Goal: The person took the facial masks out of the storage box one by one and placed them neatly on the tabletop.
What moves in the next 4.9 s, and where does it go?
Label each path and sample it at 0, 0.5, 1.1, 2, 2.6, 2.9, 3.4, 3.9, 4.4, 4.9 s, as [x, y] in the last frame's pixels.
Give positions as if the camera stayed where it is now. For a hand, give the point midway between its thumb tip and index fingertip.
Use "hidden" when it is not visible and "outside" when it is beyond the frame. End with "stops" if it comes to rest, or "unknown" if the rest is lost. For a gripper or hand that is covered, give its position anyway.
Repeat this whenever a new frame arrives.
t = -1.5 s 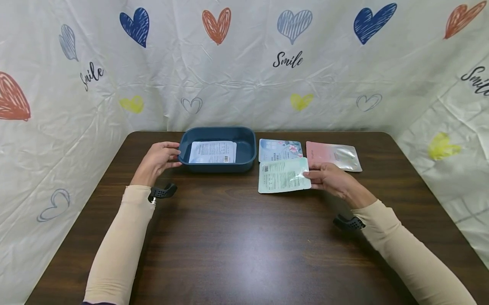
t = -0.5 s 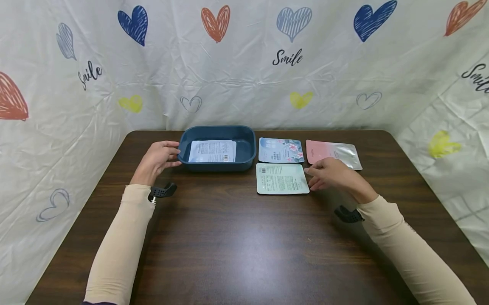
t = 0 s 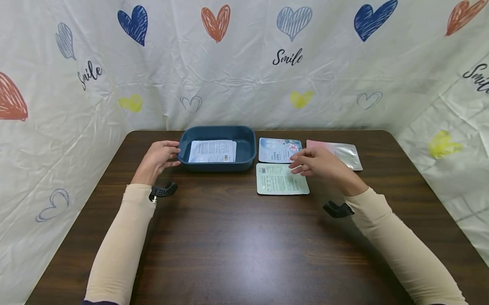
light blue facial mask packet with barcode: [212, 152] [212, 152] [212, 152] [212, 152] [212, 152] [210, 152] [209, 149] [207, 147] [208, 146] [214, 140]
right hand: [300, 160] [273, 144] [255, 135] [237, 134] [227, 140] [228, 141] [228, 142] [223, 146] [225, 143] [233, 135]

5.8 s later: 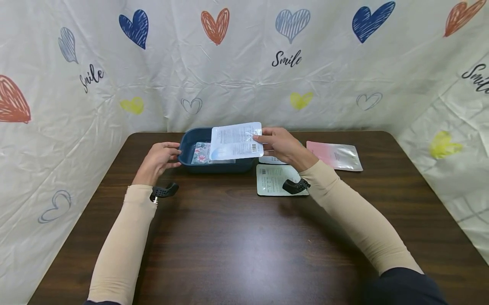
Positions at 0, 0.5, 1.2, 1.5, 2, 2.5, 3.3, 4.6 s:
light blue facial mask packet with barcode: [236, 141] [258, 148] [284, 158] [298, 163] [317, 171] [329, 176] [338, 184] [337, 186]
right hand: [258, 136] [280, 143] [306, 151] [321, 157] [342, 165] [356, 173] [363, 183] [331, 159]

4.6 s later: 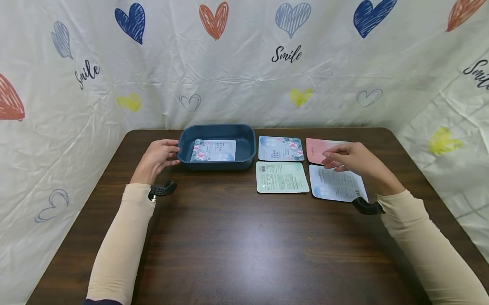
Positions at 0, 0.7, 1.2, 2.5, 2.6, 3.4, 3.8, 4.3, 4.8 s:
right hand: [331, 156] [296, 142] [272, 140] [234, 134] [232, 136] [229, 138] [231, 140] [227, 145] [228, 140]

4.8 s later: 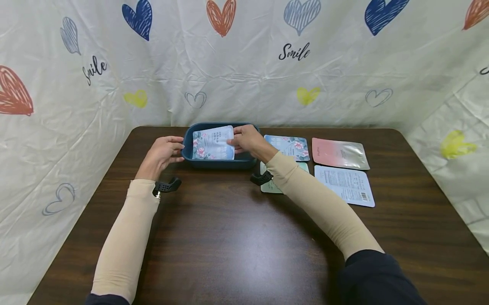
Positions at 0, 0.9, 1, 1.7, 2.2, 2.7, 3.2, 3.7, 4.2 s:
blue floral facial mask packet: [213, 144] [237, 139] [240, 139] [262, 150] [277, 166] [285, 185] [290, 206] [289, 218] [290, 217]
right hand: [233, 139] [261, 132] [265, 133] [290, 144] [306, 157] [312, 177] [316, 196] [316, 210] [318, 213]

